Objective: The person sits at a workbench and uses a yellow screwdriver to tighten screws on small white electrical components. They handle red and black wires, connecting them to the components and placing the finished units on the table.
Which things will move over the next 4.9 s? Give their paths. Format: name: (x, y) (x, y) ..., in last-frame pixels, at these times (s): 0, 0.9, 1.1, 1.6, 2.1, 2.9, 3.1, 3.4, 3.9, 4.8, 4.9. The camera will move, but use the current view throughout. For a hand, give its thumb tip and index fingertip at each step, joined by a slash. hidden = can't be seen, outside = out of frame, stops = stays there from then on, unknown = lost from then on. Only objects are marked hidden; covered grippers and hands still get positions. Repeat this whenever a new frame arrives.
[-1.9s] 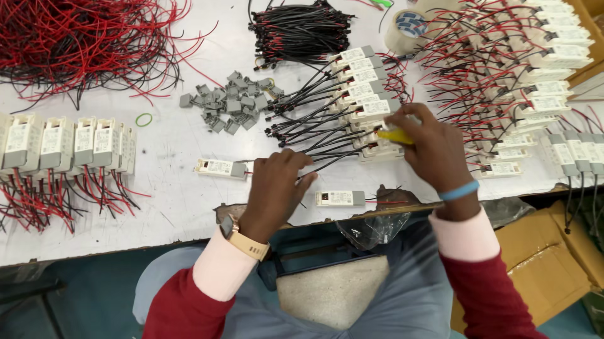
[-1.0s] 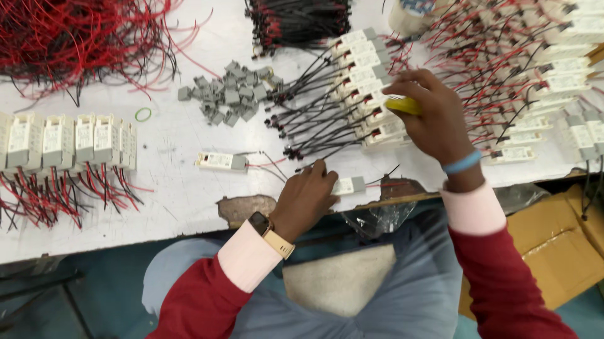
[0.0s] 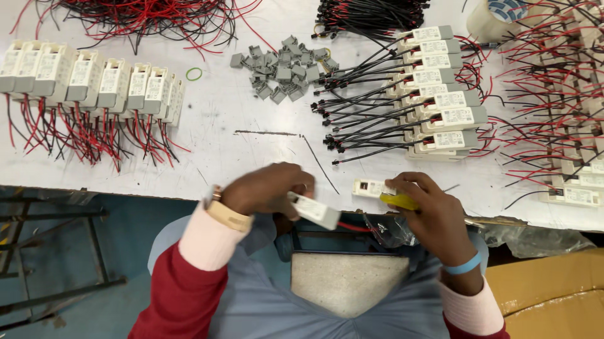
yellow screwdriver: (402, 202) (420, 185) (436, 202) (459, 184) (438, 68) (412, 163) (430, 181) (460, 163) (450, 166) (483, 160) (469, 157)
white and grey LED driver: (376, 189) (375, 191) (376, 190) (385, 189) (391, 194) stops
white and grey LED driver: (314, 211) (378, 171) (383, 175) (387, 173) stops
black connector cable: hidden hidden hidden hidden hidden (366, 101) (377, 137) (392, 149) (388, 154) (324, 190) (323, 190)
left hand: (292, 220)/(306, 198) (360, 206)/(371, 162) (360, 203)/(368, 166) (371, 204)/(371, 165) (376, 178)/(365, 158) (360, 107)/(368, 94) (373, 134)/(383, 129) (381, 158)/(389, 154) (384, 162)/(387, 159) (371, 185)/(361, 188) (371, 186)/(360, 188)
right hand: (398, 206)/(389, 180) (415, 192)/(410, 172) (417, 215)/(425, 186) (453, 191)/(455, 173) (424, 73)/(433, 61) (373, 161)/(375, 156) (388, 171)/(386, 162) (414, 148)/(410, 144) (406, 156)/(403, 157) (504, 136)/(470, 173) (474, 131)/(460, 169)

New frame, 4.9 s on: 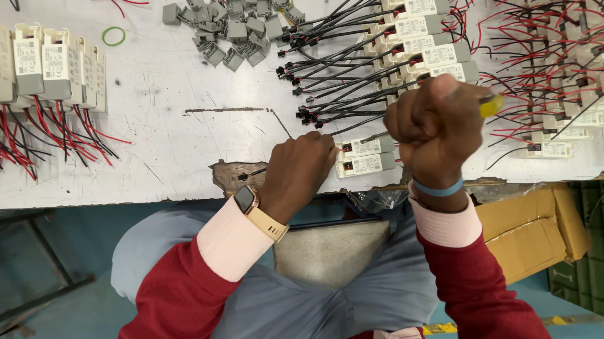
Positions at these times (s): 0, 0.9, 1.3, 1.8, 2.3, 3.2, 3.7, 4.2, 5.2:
yellow screwdriver: (448, 115) (424, 120) (411, 121) (401, 110) outside (406, 29) (452, 156) (434, 155) (434, 163)
black connector cable: (283, 163) (282, 166) (284, 162) (283, 150) (282, 154) (272, 170) stops
black connector cable: hidden hidden hidden hidden hidden (329, 47) (367, 145) (358, 146) (277, 191)
left hand: (337, 152)/(325, 155) (337, 151)/(323, 156) (335, 150)/(322, 155) (333, 142)/(323, 149) (331, 144)/(320, 144) (334, 77)/(312, 9) (378, 152)/(378, 140) (358, 152)/(359, 151) (334, 178)/(323, 185)
right hand: (456, 83)/(438, 129) (413, 85)/(415, 129) (392, 82)/(398, 110) (381, 75)/(389, 113) outside (348, 42)/(355, 32) (400, 138)/(395, 138) (388, 140)/(381, 142) (458, 144)/(424, 178)

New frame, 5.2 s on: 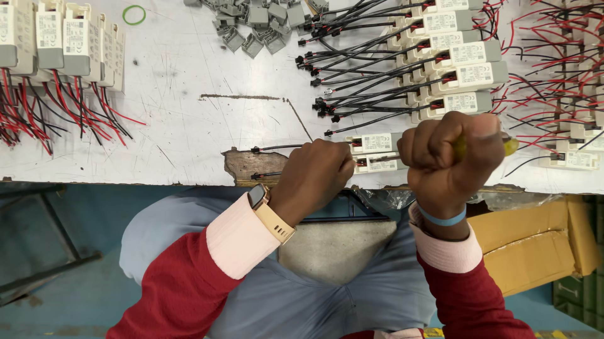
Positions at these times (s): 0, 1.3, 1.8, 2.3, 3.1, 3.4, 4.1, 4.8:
yellow screwdriver: (461, 149) (434, 135) (443, 133) (391, 167) (540, 127) (514, 100) (439, 155) (432, 147)
white and grey LED driver: (377, 164) (377, 164) (377, 164) (367, 151) (484, 109) (473, 78) (461, 73) (461, 73)
white and grey LED driver: (374, 143) (374, 143) (374, 143) (383, 134) (382, 152) (357, 187) (479, 9) (456, 7)
black connector cable: (294, 146) (294, 146) (294, 146) (297, 137) (286, 161) (282, 169) (388, 9) (364, 17)
black connector cable: (293, 172) (292, 170) (291, 168) (328, 153) (401, 124) (383, 101) (371, 93) (371, 93)
left hand: (351, 163)/(339, 169) (347, 167)/(336, 173) (344, 163)/(339, 167) (337, 148)/(347, 133) (348, 166)/(358, 143) (316, 203)/(328, 169) (457, 25)/outside outside
right hand: (489, 128)/(448, 165) (431, 100)/(434, 137) (440, 99)/(439, 132) (367, 160)/(373, 141) (500, 127)/(529, 103) (490, 96)/(515, 72) (435, 154)/(440, 141) (425, 142)/(432, 137)

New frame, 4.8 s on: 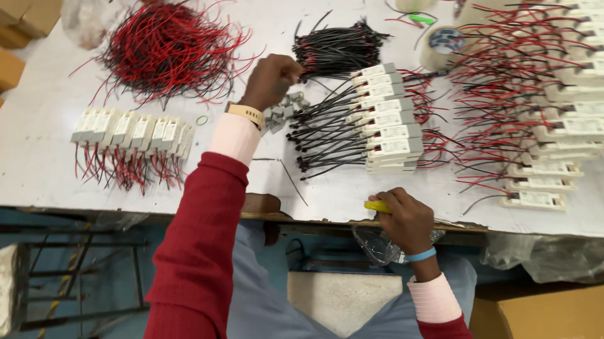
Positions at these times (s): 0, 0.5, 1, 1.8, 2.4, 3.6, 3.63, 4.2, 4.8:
yellow screwdriver: (381, 206) (382, 207) (385, 205) (379, 207) (367, 212) (321, 222) (328, 222) (356, 208) (351, 205)
white and grey LED driver: hidden hidden hidden (165, 122) (269, 179) (308, 205) (315, 205) (337, 198) (337, 198)
white and grey LED driver: hidden hidden hidden hidden (255, 183) (302, 216) (310, 215) (334, 212) (334, 212)
black connector cable: hidden hidden hidden hidden hidden (274, 201) (275, 198) (295, 197) (301, 198)
left hand: (291, 76)/(300, 74) (324, 81)/(325, 84) (177, 55)/(174, 59) (182, 133)/(167, 133) (269, 194)/(237, 160) (279, 212)/(279, 198) (280, 209)/(280, 198) (301, 200)/(307, 197) (314, 199)/(316, 203)
right hand: (376, 203)/(379, 198) (374, 196)/(379, 196) (378, 198)/(380, 199) (371, 194)/(375, 199) (357, 208)/(357, 202) (308, 232)/(307, 196) (315, 232)/(312, 196) (337, 206)/(344, 193) (326, 202)/(326, 204)

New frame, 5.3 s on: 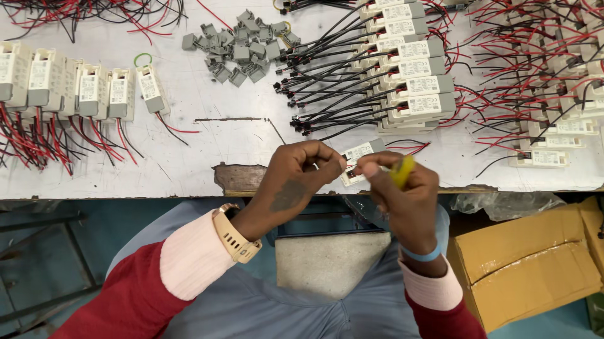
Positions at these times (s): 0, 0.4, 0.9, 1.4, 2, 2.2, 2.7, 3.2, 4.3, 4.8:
yellow screwdriver: (401, 173) (395, 170) (433, 162) (388, 173) (412, 134) (398, 136) (407, 138) (388, 137) (360, 138) (367, 133)
black connector cable: (323, 167) (330, 170) (321, 169) (282, 175) (280, 176) (278, 176) (280, 175) (279, 175) (280, 171) (283, 168)
left hand: (343, 165)/(344, 168) (350, 174)/(349, 175) (349, 172)/(346, 172) (327, 171)/(324, 167) (326, 173)/(319, 177) (325, 171)/(319, 174) (324, 172)/(316, 174) (325, 170)/(317, 173) (323, 172)/(318, 173) (326, 168)/(322, 170)
right hand: (372, 168)/(366, 166) (371, 165)/(364, 165) (400, 157)/(396, 160) (363, 171)/(373, 163) (450, 103)/(409, 148) (419, 111)/(399, 159) (416, 115)/(396, 158) (438, 127)/(388, 151) (371, 136)/(364, 155) (383, 130)/(370, 150)

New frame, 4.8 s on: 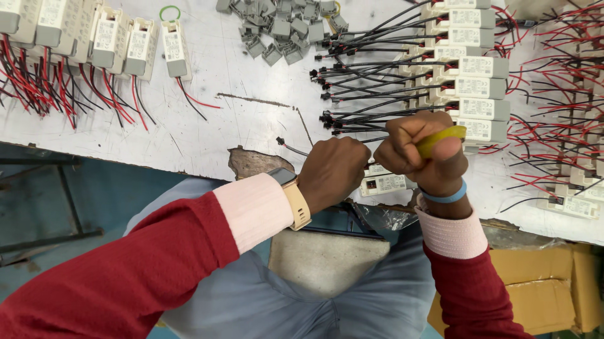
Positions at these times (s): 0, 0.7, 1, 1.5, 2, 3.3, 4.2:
yellow screwdriver: (432, 143) (442, 202) (442, 192) (446, 190) (440, 188) (434, 182) (445, 174)
white and grey LED driver: (381, 169) (381, 152) (410, 132) (510, 11) (498, 18) stops
white and grey LED driver: (387, 185) (387, 185) (408, 167) (411, 165) (403, 163) (402, 162) (385, 178)
white and grey LED driver: (175, 50) (175, 50) (175, 50) (175, 50) hidden (311, 172) (425, 186)
black connector cable: (313, 156) (304, 142) (323, 127) outside (399, 17) stops
left hand: (359, 165)/(354, 166) (360, 164)/(365, 144) (382, 156)/(376, 127) (471, 30)/(482, 4) outside (289, 160)/(294, 129) (372, 191)/(383, 144)
right hand: (463, 148)/(424, 160) (413, 200)/(434, 176) (416, 187)/(435, 164) (420, 186)/(437, 164) (414, 180)/(430, 162) (405, 177)/(432, 158) (431, 175)/(445, 153)

